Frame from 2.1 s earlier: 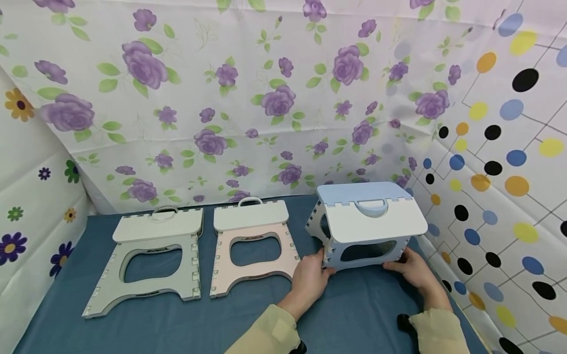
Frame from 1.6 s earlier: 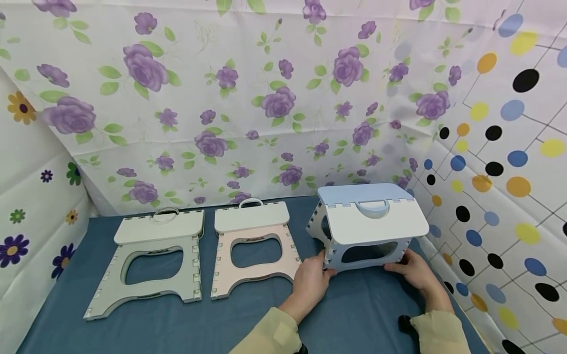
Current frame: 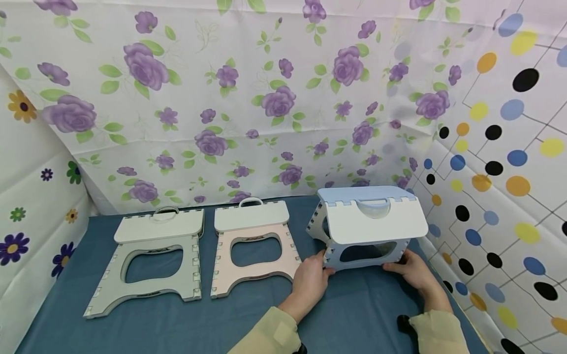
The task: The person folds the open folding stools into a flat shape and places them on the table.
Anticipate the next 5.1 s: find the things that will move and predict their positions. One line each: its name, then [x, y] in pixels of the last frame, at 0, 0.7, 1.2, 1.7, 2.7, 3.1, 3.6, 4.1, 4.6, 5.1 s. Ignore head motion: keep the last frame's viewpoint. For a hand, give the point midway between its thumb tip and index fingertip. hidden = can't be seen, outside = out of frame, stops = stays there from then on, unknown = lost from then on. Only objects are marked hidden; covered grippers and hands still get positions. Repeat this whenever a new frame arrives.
blue and white folding stool: [367, 227] [367, 228] [369, 229] [370, 230] [375, 233] [377, 233] [377, 234] [376, 233] [363, 230] [351, 232]

